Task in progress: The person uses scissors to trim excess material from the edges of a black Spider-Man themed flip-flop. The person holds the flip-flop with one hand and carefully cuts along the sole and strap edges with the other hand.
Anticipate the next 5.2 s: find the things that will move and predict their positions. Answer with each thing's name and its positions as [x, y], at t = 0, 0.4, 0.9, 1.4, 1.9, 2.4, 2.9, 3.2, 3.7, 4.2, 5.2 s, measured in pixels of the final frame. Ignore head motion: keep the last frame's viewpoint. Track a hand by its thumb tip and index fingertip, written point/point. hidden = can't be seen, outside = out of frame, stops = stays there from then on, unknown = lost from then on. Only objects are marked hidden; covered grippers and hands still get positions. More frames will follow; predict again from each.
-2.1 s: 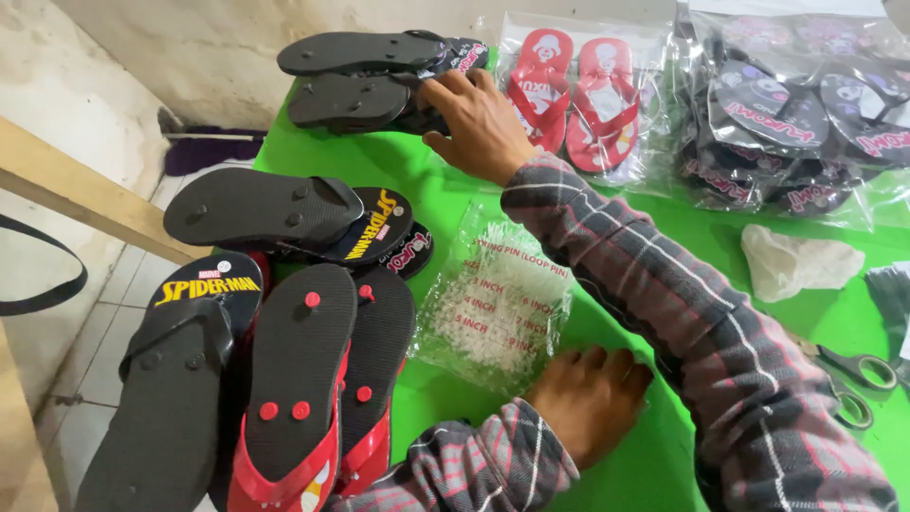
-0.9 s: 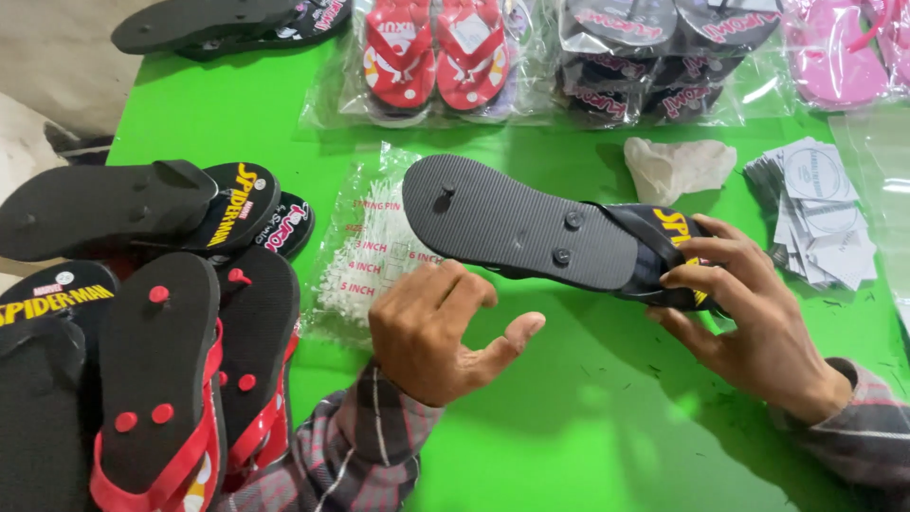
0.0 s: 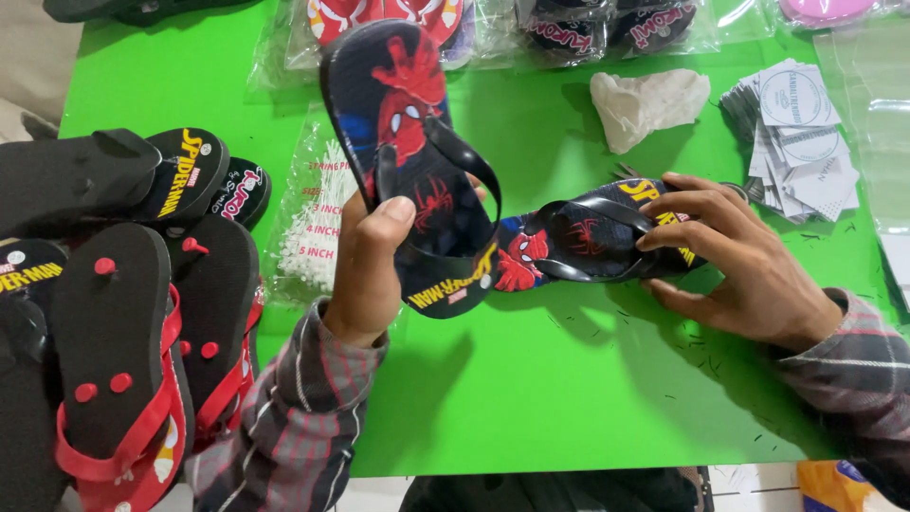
black Spider-Man flip-flop: [409, 168] [482, 203] [438, 197] [451, 220] [464, 199] [456, 208] [465, 218] [466, 214] [465, 211] [468, 212] [450, 202]
black Spider-Man flip-flop: [597, 239] [565, 250] [567, 232] stops
black-handled scissors: [675, 198] [675, 198] [675, 198] [684, 201] [690, 203] [603, 282] [596, 286] [598, 283] [603, 270] [603, 268] [605, 276]
left hand: [412, 202]/[452, 159] [458, 201]/[471, 186] [416, 218]/[416, 165] [432, 235]/[443, 205] [460, 227]/[466, 207] [441, 224]/[441, 177] [485, 257]/[459, 188] [481, 245]/[461, 189] [482, 241]/[461, 187] [483, 242]/[460, 187] [460, 227]/[443, 173]
right hand: [650, 291]/[645, 243] [615, 315]/[610, 244] [721, 245]/[722, 186] [713, 246]/[713, 192] [696, 267]/[692, 191] [625, 334]/[620, 254] [615, 323]/[612, 261] [616, 320]/[616, 255] [618, 306]/[617, 242] [616, 306]/[613, 242] [625, 317]/[624, 249]

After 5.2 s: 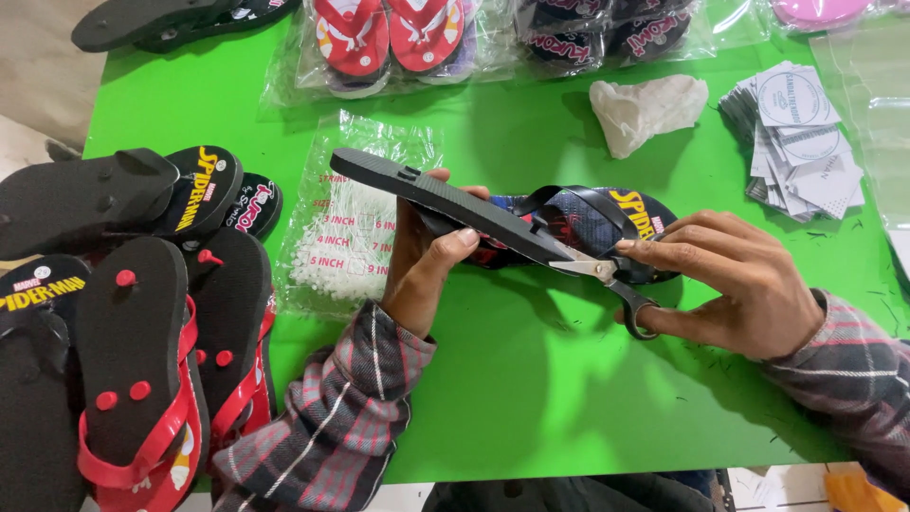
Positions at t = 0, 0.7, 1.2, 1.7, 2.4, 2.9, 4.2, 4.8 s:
left hand: [468, 232]/[450, 180] [469, 230]/[449, 181] [476, 232]/[449, 180] [475, 231]/[448, 180] [487, 241]/[451, 186] [490, 244]/[457, 188] stops

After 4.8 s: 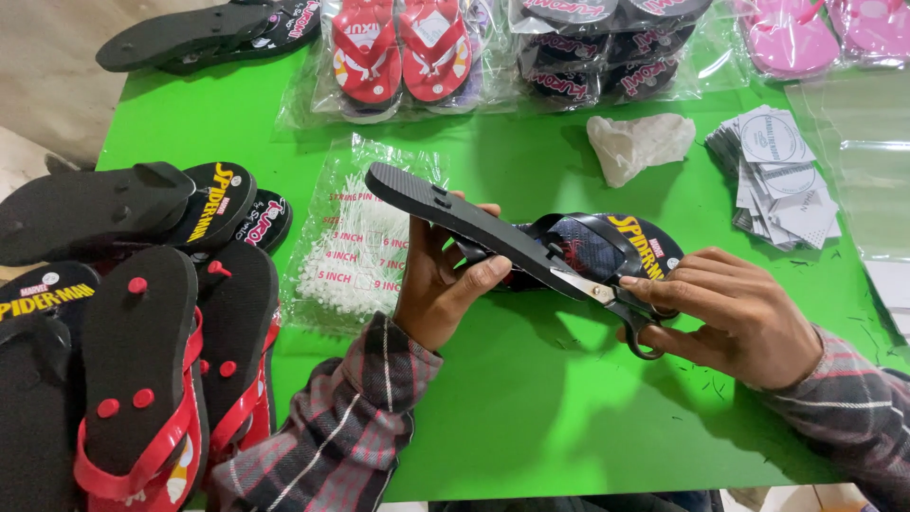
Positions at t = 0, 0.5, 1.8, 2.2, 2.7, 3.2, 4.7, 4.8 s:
black Spider-Man flip-flop: [478, 228] [479, 228] [483, 234] [485, 238] [498, 249] [499, 250] [507, 256] [507, 256]
left hand: [500, 266]/[463, 207] [504, 269]/[466, 208] [521, 286]/[476, 212] [526, 290]/[481, 214] [539, 304]/[498, 223] [540, 305]/[499, 226] [549, 311]/[516, 230] [550, 312]/[517, 231]
right hand: [640, 335]/[630, 286] [637, 343]/[629, 282] [637, 347]/[632, 282] [646, 345]/[639, 289] [639, 351]/[634, 289] [640, 344]/[633, 290] [642, 353]/[634, 291] [640, 352]/[631, 291]

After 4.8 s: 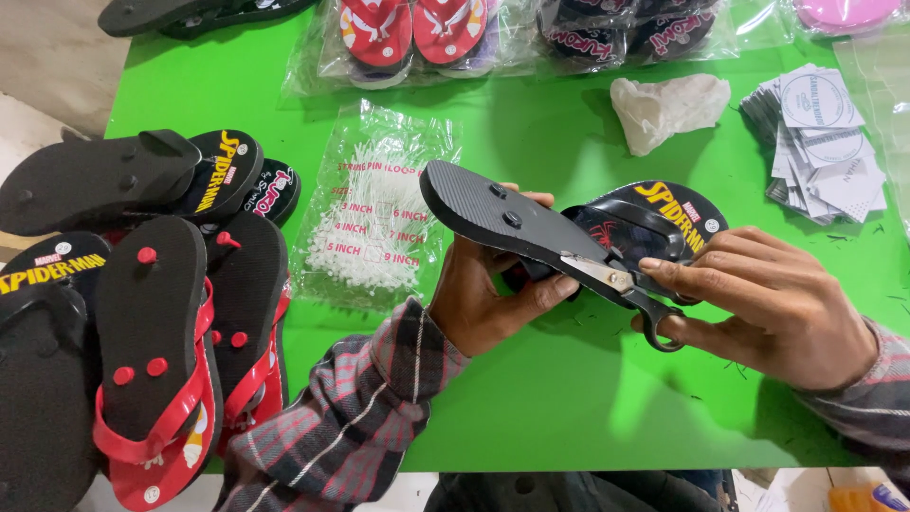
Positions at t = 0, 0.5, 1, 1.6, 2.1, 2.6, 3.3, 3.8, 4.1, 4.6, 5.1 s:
black Spider-Man flip-flop: [522, 228] [521, 226] [523, 229] [524, 229] [514, 220] [530, 269] [531, 270] [529, 259] [521, 212] [530, 206] [535, 212]
black-handled scissors: [630, 284] [629, 282] [628, 284] [628, 283] [635, 271] [699, 251] [685, 258] [681, 257] [683, 254] [710, 243] [725, 254]
left hand: [567, 286]/[532, 201] [565, 286]/[527, 200] [569, 287]/[544, 207] [568, 286]/[532, 202] [557, 272]/[516, 192] [521, 235]/[481, 234] [506, 240]/[479, 246] [577, 283]/[514, 221] [515, 221]/[508, 214] [500, 207]/[500, 185] [474, 201]/[502, 199]
right hand: [659, 329]/[653, 265] [663, 333]/[659, 262] [661, 331]/[655, 267] [662, 330]/[657, 262] [660, 305]/[660, 251] [664, 323]/[678, 257] [659, 309]/[672, 238] [659, 305]/[673, 233] [656, 299]/[678, 231] [668, 304]/[685, 241] [674, 294]/[695, 222]

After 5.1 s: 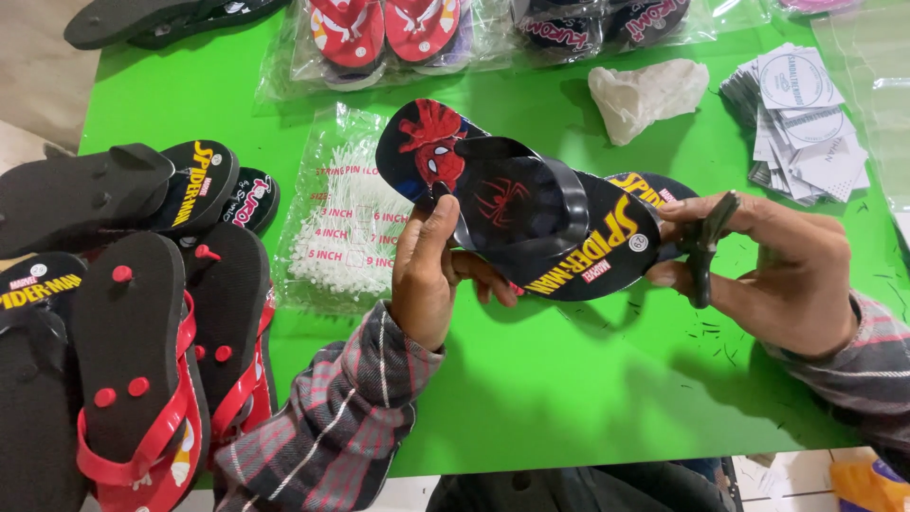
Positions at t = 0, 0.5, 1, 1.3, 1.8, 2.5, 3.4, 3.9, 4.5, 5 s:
black Spider-Man flip-flop: [515, 210] [516, 222] [508, 221] [500, 225] [499, 221] [465, 207] [471, 212] [478, 213] stops
black-handled scissors: [707, 245] [644, 289] [647, 294] [633, 297] [640, 292] [631, 277] [629, 284] stops
left hand: [451, 202]/[481, 199] [466, 218]/[495, 210] [512, 259]/[476, 176] [522, 262]/[503, 193] [518, 249]/[490, 197] [495, 232]/[463, 194] [481, 226]/[507, 191] [470, 223]/[486, 189] [468, 219]/[487, 194] [483, 225]/[500, 191]
right hand: [658, 287]/[676, 214] [650, 304]/[645, 255] [638, 309]/[632, 268] [640, 309]/[632, 266] [639, 305]/[634, 260] [628, 310]/[637, 244] [643, 303]/[641, 244] [643, 303]/[639, 251] [635, 310]/[642, 252] [641, 305]/[640, 251]

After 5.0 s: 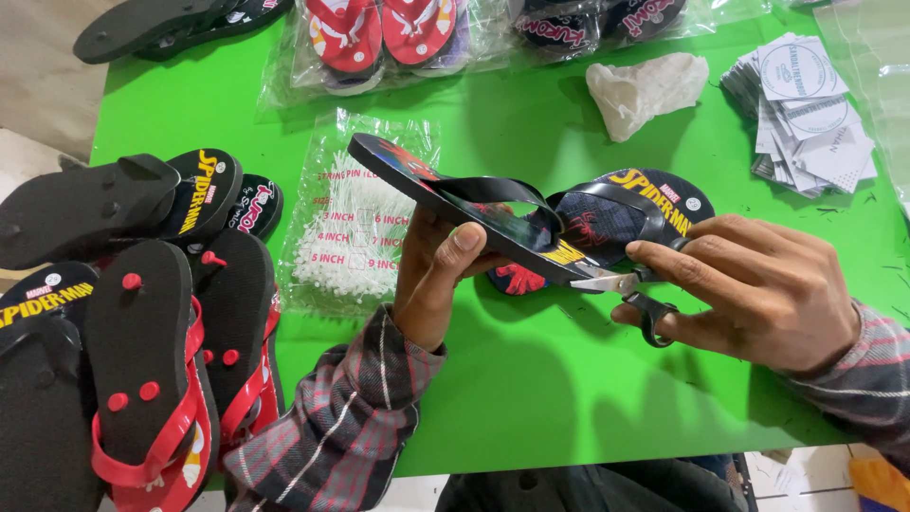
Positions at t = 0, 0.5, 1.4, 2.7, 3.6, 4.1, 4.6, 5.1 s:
left hand: [478, 227]/[497, 192] [476, 227]/[489, 192] [497, 237]/[514, 199] [501, 249]/[468, 187] [504, 250]/[481, 196] [503, 249]/[477, 190] [503, 249]/[469, 187] [519, 265]/[481, 196]
right hand: [641, 303]/[638, 249] [651, 303]/[641, 253] [634, 313]/[636, 247] [639, 309]/[637, 247] [633, 323]/[635, 248] [626, 321]/[644, 258] [624, 318]/[646, 262] [634, 315]/[644, 262]

